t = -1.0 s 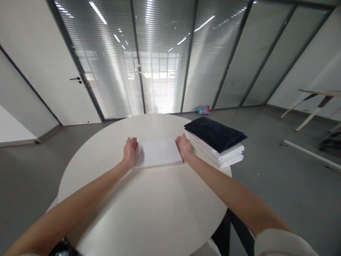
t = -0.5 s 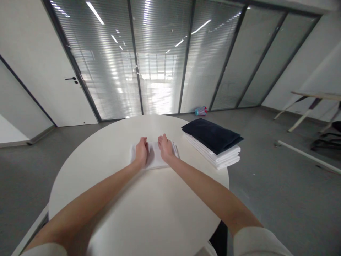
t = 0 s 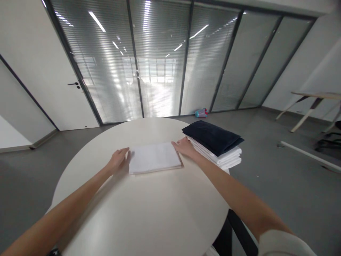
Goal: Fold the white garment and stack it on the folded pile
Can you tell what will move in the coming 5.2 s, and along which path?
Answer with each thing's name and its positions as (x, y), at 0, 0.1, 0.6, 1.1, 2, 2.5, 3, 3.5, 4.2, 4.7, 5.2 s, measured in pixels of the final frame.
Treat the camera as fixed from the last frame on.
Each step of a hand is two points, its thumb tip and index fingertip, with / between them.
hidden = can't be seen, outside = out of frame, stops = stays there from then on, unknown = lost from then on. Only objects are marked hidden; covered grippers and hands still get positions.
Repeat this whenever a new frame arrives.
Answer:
white garment: (155, 158) (155, 158) (155, 156) (199, 119) (216, 136) (217, 138) (215, 131) (217, 132) (184, 118) (174, 119) (174, 119)
dark navy garment: (213, 137) (213, 137) (213, 137) (213, 137) (213, 137) (213, 137) (211, 148) (210, 147) (181, 132) (175, 131) (175, 131)
stack of folded white garments: (220, 158) (220, 158) (220, 158) (220, 158) (220, 158) (220, 158) (216, 156) (213, 156) (182, 138) stops
left hand: (128, 149)/(127, 149) (134, 152)/(131, 153) (136, 165)/(136, 145) (171, 110)/(168, 110) (210, 117)/(212, 118) (208, 118)/(208, 116) (188, 118)/(194, 125) (190, 123)/(192, 124) (164, 132)/(163, 129) (149, 145)/(153, 144) (140, 188)/(147, 165)
right hand: (171, 143)/(176, 147) (169, 147)/(175, 150) (171, 149)/(174, 144) (218, 119)/(224, 112) (215, 107)/(216, 107) (217, 119)/(216, 127) (246, 150)/(246, 148) (236, 146)/(241, 144) (194, 129)/(201, 128) (189, 124)/(196, 123) (156, 182)/(147, 165)

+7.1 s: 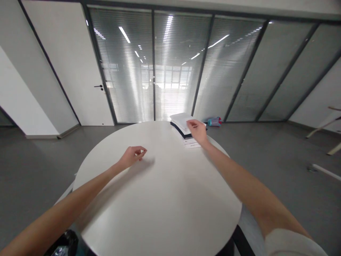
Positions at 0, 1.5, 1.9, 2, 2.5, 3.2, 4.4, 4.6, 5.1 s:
white garment: (182, 122) (120, 129) (113, 128) (113, 127) (128, 127) (127, 130) (169, 148) (167, 145) (170, 149)
dark navy garment: (184, 134) (123, 143) (118, 134) stops
stack of folded white garments: (190, 143) (119, 152) (113, 152) stops
left hand: (147, 152)/(148, 153) (109, 135)/(109, 138) (103, 131)/(103, 133) (104, 129)/(103, 131) (125, 122)/(126, 118) (109, 133)/(105, 129) (151, 142)/(155, 136) (128, 141)/(130, 135) (151, 157)/(153, 156)
right hand: (186, 123)/(184, 124) (125, 136)/(132, 140) (114, 140)/(122, 128) (113, 140)/(119, 133) (135, 127)/(139, 123) (152, 138)/(153, 134) (185, 149)/(183, 151) (206, 139)/(204, 141) (208, 146)/(206, 143)

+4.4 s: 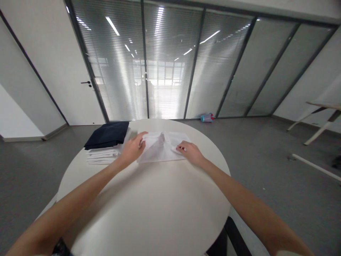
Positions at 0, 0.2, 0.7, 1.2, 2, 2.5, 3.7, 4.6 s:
white garment: (161, 147) (159, 145) (163, 148) (166, 146) (167, 158) (165, 162) (170, 164) (168, 165)
left hand: (143, 142)/(147, 135) (118, 142)/(120, 135) (144, 157)/(146, 156) (165, 151)/(162, 150) (174, 212)/(178, 208) unknown
right hand: (178, 147)/(177, 149) (199, 136)/(197, 138) (201, 143)/(199, 140) (169, 124)/(169, 120) (173, 145)/(176, 142) (168, 154)/(167, 152) (166, 153)/(162, 147) (170, 146)/(168, 143)

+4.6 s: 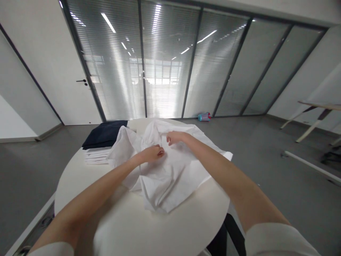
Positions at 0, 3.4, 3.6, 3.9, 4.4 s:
white garment: (168, 164) (167, 132) (164, 136) (167, 113) (162, 138)
left hand: (163, 154)/(163, 156) (165, 125)/(163, 119) (169, 141)/(167, 132) (140, 133)/(139, 127) (107, 147)/(106, 134)

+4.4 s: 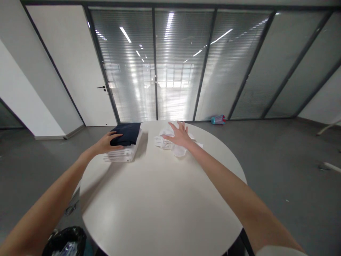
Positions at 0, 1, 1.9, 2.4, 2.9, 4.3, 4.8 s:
white garment: (173, 141) (183, 127) stops
dark navy garment: (126, 133) (166, 126) (178, 147) (185, 142) (189, 152) (191, 153) (183, 162)
left hand: (123, 146)/(122, 135) (152, 142)/(146, 127) (163, 167)/(170, 154) (139, 140)/(141, 139) (163, 161)/(171, 159) unknown
right hand: (164, 138)/(169, 124) (177, 126)/(175, 123) (179, 146)/(178, 138) unknown

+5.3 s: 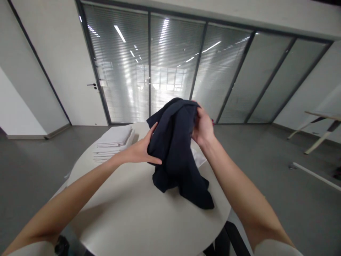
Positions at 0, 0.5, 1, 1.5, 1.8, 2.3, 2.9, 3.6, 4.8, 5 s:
dark navy garment: (177, 149) (157, 155) (192, 96) (177, 142) (163, 127) stops
white garment: (115, 136) (115, 136) (115, 136) (115, 136) (115, 135) (160, 136) (164, 149) (171, 148) (168, 152) (167, 153)
left hand: (162, 161)/(163, 131) (164, 139)/(163, 133) (119, 136)/(118, 130) (108, 138)/(101, 144) (109, 138)/(102, 141) (155, 149)/(159, 147) (144, 148)/(145, 142) (129, 141)/(133, 138) (156, 173)/(161, 166) (154, 171)/(159, 169)
right hand: (185, 109)/(181, 106) (159, 149)/(168, 121) (186, 109)/(189, 89) (161, 143)/(162, 130) (162, 142)/(160, 131) (164, 133)/(163, 127) (183, 131)/(182, 125) (219, 127)/(220, 119) (165, 159)/(158, 158) (171, 151)/(165, 143)

